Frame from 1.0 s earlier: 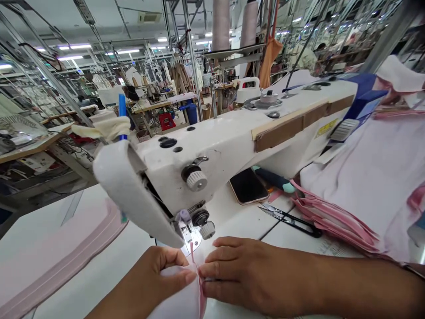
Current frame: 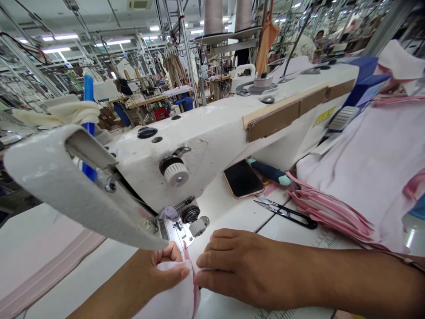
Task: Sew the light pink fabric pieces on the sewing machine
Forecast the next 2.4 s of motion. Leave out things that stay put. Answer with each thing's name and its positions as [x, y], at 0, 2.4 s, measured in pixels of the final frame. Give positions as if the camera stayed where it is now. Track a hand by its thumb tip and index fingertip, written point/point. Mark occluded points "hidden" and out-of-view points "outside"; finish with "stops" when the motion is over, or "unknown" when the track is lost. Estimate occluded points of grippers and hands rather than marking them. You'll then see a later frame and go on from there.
light pink fabric piece: [175, 300] [165, 256]
left hand: [192, 268]/[172, 274] [175, 289]/[187, 260]
right hand: [209, 287]/[206, 285] [203, 249]/[186, 255]

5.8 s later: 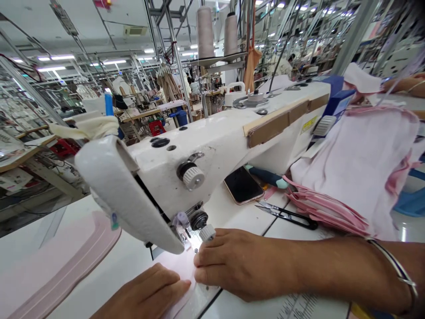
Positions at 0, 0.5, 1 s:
right hand: [209, 277]/[199, 281] [206, 282]/[194, 282] [204, 274]/[186, 268]

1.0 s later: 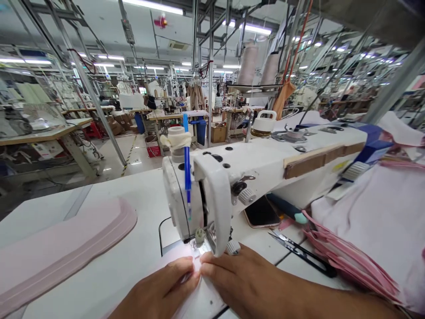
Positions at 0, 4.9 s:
light pink fabric piece: [183, 268] outside
left hand: [185, 296]/[207, 276] [262, 276]/[253, 263]
right hand: [215, 286]/[198, 274] [219, 311]/[197, 304]

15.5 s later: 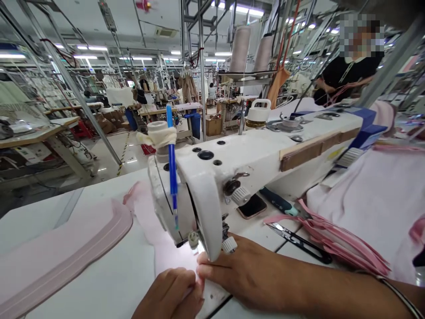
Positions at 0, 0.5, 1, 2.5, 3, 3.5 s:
light pink fabric piece: [169, 248] [171, 256] [169, 257] [167, 248] [162, 241] [159, 240]
right hand: [212, 280]/[199, 274] [215, 298]/[200, 292] [217, 300]/[201, 298] [218, 302]/[203, 298] [209, 293]/[198, 281] [208, 287]/[192, 276]

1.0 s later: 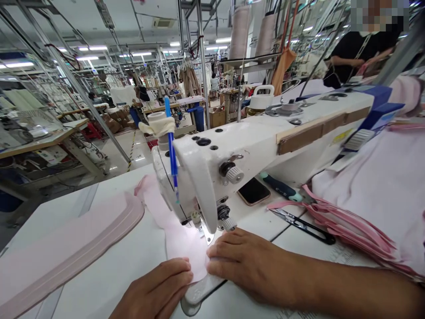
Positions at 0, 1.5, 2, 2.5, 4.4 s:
light pink fabric piece: [178, 239] [176, 232] [171, 226] [169, 226] [162, 220]
right hand: [221, 274]/[208, 273] [222, 276]/[209, 273] [215, 268]/[204, 259] [214, 264]/[199, 255] [221, 252]/[208, 243]

